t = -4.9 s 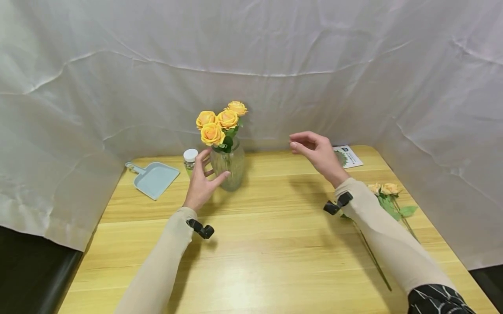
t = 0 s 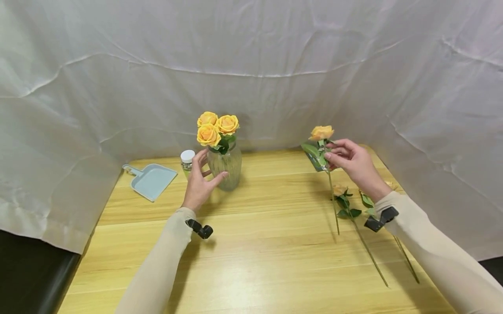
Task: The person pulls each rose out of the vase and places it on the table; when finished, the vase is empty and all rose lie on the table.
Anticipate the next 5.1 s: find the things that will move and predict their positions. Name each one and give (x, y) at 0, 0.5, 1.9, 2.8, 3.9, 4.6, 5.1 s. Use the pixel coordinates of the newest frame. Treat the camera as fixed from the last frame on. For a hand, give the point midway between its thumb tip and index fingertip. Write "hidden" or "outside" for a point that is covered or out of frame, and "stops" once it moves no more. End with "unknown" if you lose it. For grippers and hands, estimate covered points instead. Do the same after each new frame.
yellow rose with stem: (321, 133) (326, 161) (322, 191) stops
right hand: (327, 150) (332, 177) (327, 205) (332, 203) (326, 156) (298, 141) (272, 136)

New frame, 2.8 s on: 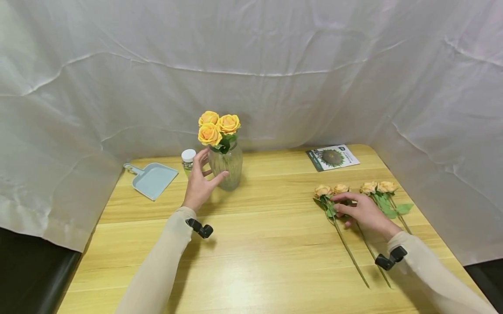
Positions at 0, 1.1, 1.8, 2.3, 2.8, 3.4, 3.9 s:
yellow rose with stem: (229, 124) (229, 124) (229, 124) (229, 124) (229, 124) (227, 123) (231, 112)
right hand: (333, 203) (327, 156) (299, 141) (273, 136) (246, 143) (232, 140) (234, 131)

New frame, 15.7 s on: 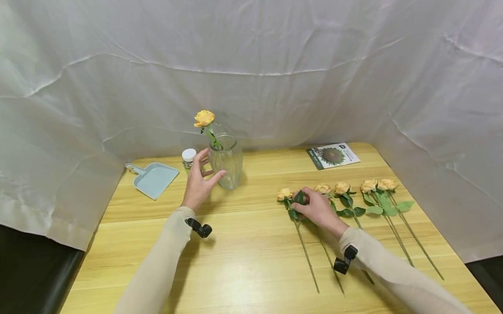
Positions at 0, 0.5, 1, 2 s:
right hand: (294, 202) (301, 185) (305, 161) (281, 130)

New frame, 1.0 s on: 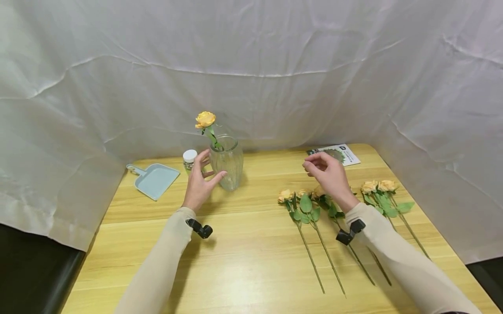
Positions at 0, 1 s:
right hand: (305, 162) (282, 131)

